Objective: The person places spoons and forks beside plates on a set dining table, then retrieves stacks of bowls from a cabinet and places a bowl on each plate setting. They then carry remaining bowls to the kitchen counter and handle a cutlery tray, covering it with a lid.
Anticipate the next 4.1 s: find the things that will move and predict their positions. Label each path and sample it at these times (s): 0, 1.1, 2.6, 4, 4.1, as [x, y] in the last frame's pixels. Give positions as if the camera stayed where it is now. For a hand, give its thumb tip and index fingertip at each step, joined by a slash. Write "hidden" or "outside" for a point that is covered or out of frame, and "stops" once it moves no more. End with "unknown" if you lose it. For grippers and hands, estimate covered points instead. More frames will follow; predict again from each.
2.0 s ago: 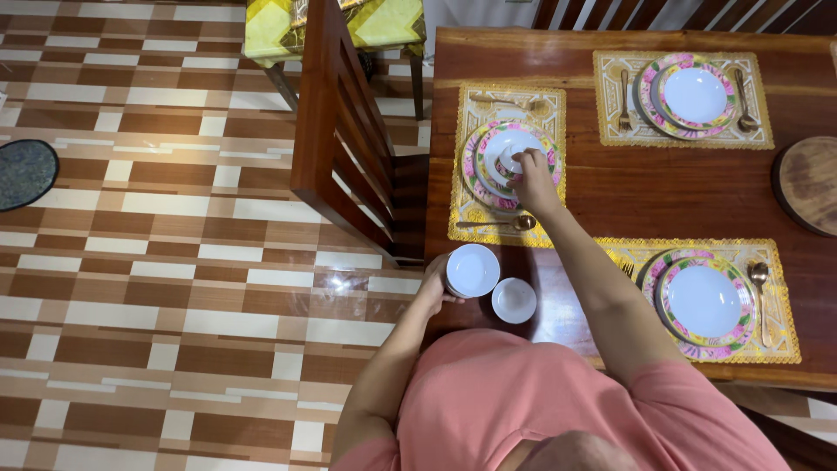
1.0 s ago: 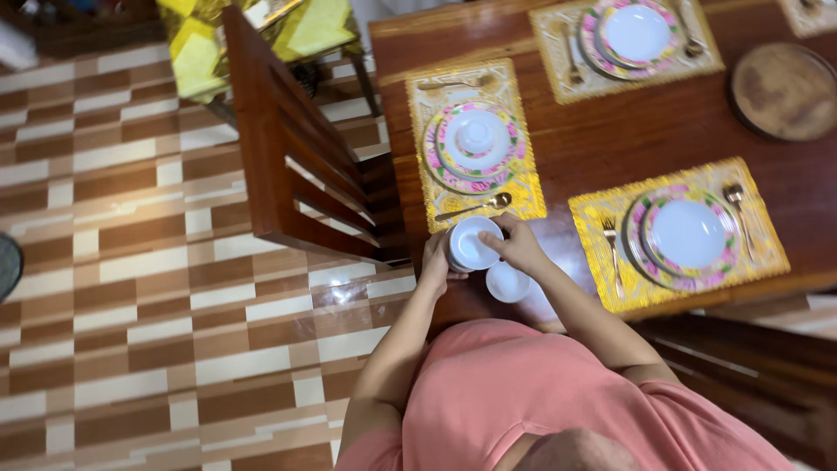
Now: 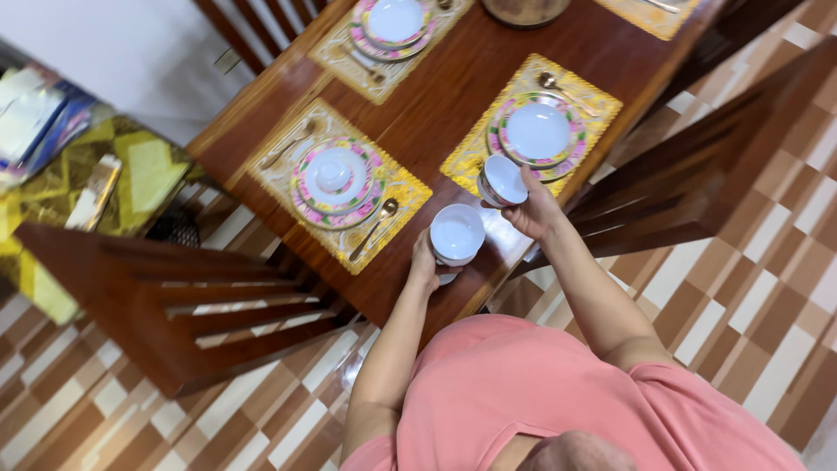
stack of floral bowls: [456, 234] [400, 264] [393, 303] hidden hidden
white floral bowl: [504, 181] [536, 132] hidden hidden hidden
left hand: [430, 221]/[444, 222] [372, 267]/[390, 259] outside outside outside
right hand: [522, 154]/[486, 166] [515, 148]/[517, 125] [337, 470]/outside outside outside

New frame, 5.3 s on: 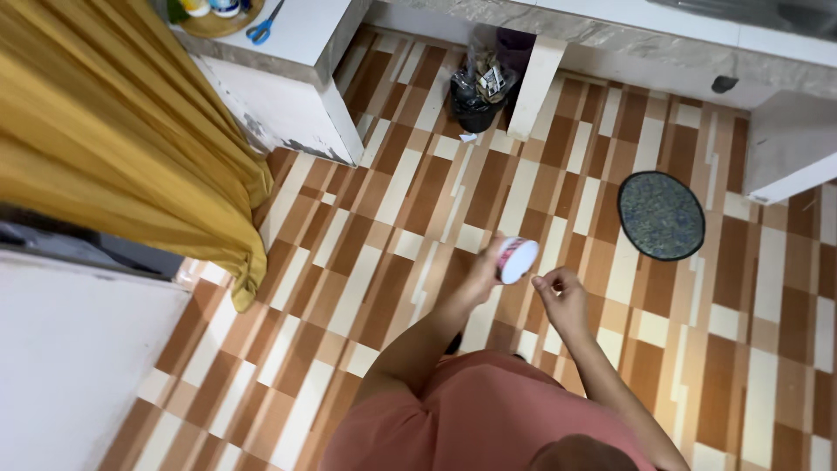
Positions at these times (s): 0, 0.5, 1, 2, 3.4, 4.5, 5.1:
white floral bowl: [517, 259] [527, 287] [547, 412] outside outside outside outside
left hand: [501, 235]/[515, 243] [531, 257]/[533, 275] [563, 382]/[564, 403] outside outside outside outside
right hand: [534, 278]/[544, 286] [550, 287]/[556, 290] [553, 454]/[577, 448] outside outside outside outside

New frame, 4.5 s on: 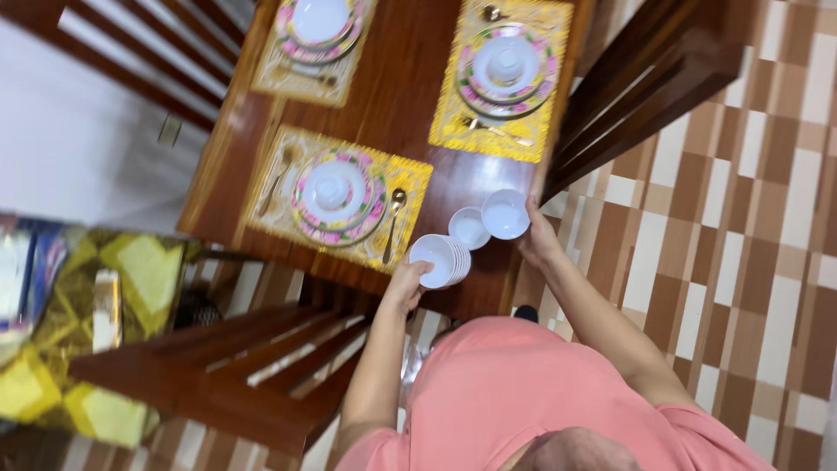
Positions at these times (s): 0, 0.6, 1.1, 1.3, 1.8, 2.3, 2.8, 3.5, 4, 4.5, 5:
stack of floral bowls: [438, 262] [615, 222] [760, 153] [797, 94] outside outside outside outside outside outside outside
white floral bowl: [506, 215] [683, 211] outside outside outside outside outside outside outside outside outside
left hand: [431, 265]/[434, 242] [593, 219]/[607, 210] [740, 146]/[742, 153] [775, 85]/[778, 96] outside outside outside outside outside outside outside
right hand: [530, 189]/[501, 190] [732, 194]/[675, 187] outside outside outside outside outside outside outside [329, 8]/outside [323, 8]/outside

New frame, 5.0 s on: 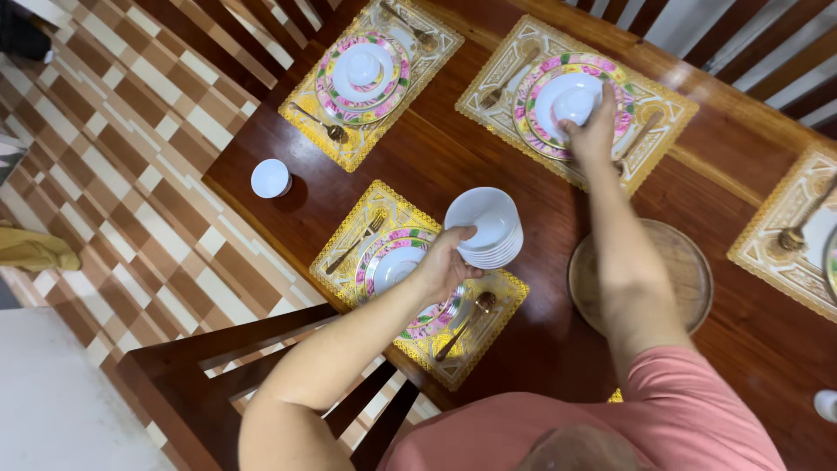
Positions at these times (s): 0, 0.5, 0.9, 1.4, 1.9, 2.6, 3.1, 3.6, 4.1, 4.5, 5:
stack of floral bowls: [484, 228] [491, 270] [455, 417] outside outside outside outside outside outside outside outside
white floral bowl: [574, 109] [583, 94] stops
left hand: [469, 228]/[481, 231] [445, 240]/[500, 253] outside/[451, 328] outside/[441, 449] outside outside outside outside outside outside outside
right hand: [555, 115]/[610, 67] [527, 297]/[504, 211] outside/[474, 335] outside outside outside outside outside outside outside outside

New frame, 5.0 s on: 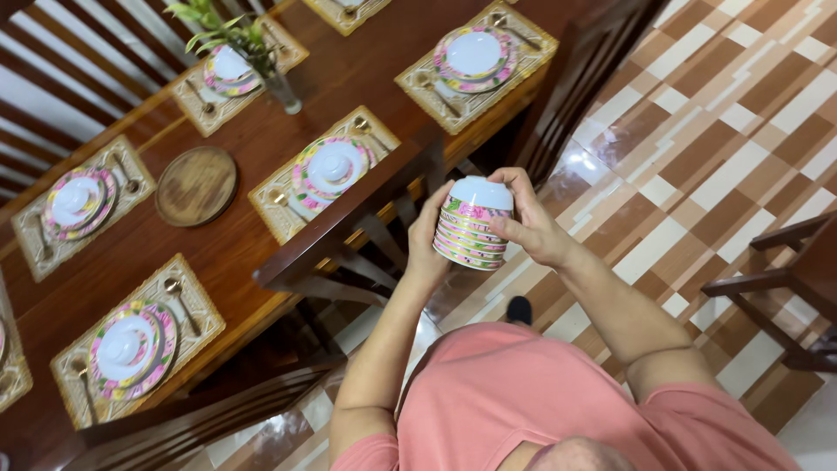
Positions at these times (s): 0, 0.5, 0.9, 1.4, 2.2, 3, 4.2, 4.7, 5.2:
stack of floral bowls: [473, 222] [566, 194] [545, 166] [498, 128] [483, 112] [561, 89] outside outside outside
white floral bowl: hidden [583, 143] [552, 115] [475, 57] [486, 40] stops
left hand: [464, 221]/[450, 182] [566, 198]/[551, 160] [536, 165]/[526, 132] [486, 130]/[471, 106] [468, 118]/[456, 98] [553, 100]/[538, 65] outside outside outside
right hand: [495, 222]/[491, 183] [646, 116]/[587, 125] [586, 113]/[577, 84] [469, 13]/[477, 19] [465, 45]/[489, 14] [582, 61]/[548, 58] outside outside outside

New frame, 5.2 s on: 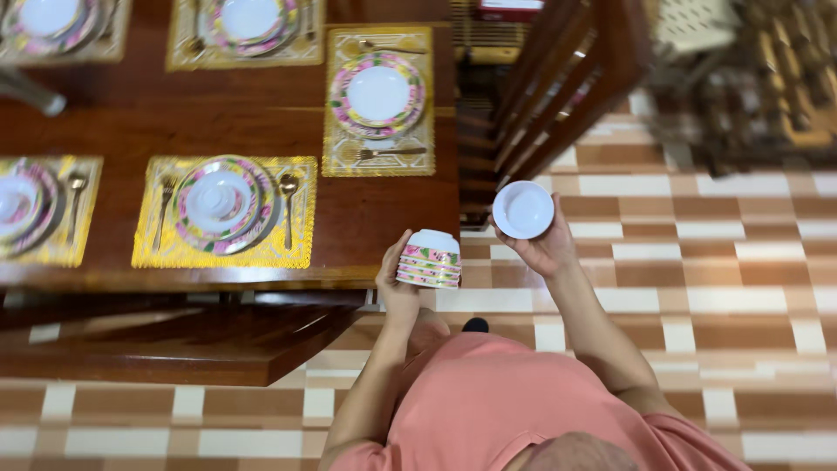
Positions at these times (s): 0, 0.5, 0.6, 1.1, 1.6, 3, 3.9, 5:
stack of floral bowls: [430, 259] [379, 223] [380, 219] [378, 178] [367, 160] [349, 197] [331, 195] outside
white floral bowl: [523, 209] [436, 131] [422, 115] [378, 99] [383, 106] [383, 106] [383, 106] hidden
left hand: [416, 261]/[409, 234] [366, 227]/[351, 205] [368, 225]/[351, 203] [368, 187]/[345, 173] [359, 172]/[334, 158] [341, 208]/[315, 203] [325, 207]/[316, 214] outside
right hand: [559, 194]/[512, 191] [452, 94]/[426, 104] [432, 78]/[412, 89] [367, 108]/[366, 69] [352, 109]/[342, 122] outside/[231, 0] [313, 167]/[289, 173] [325, 456]/[304, 442]

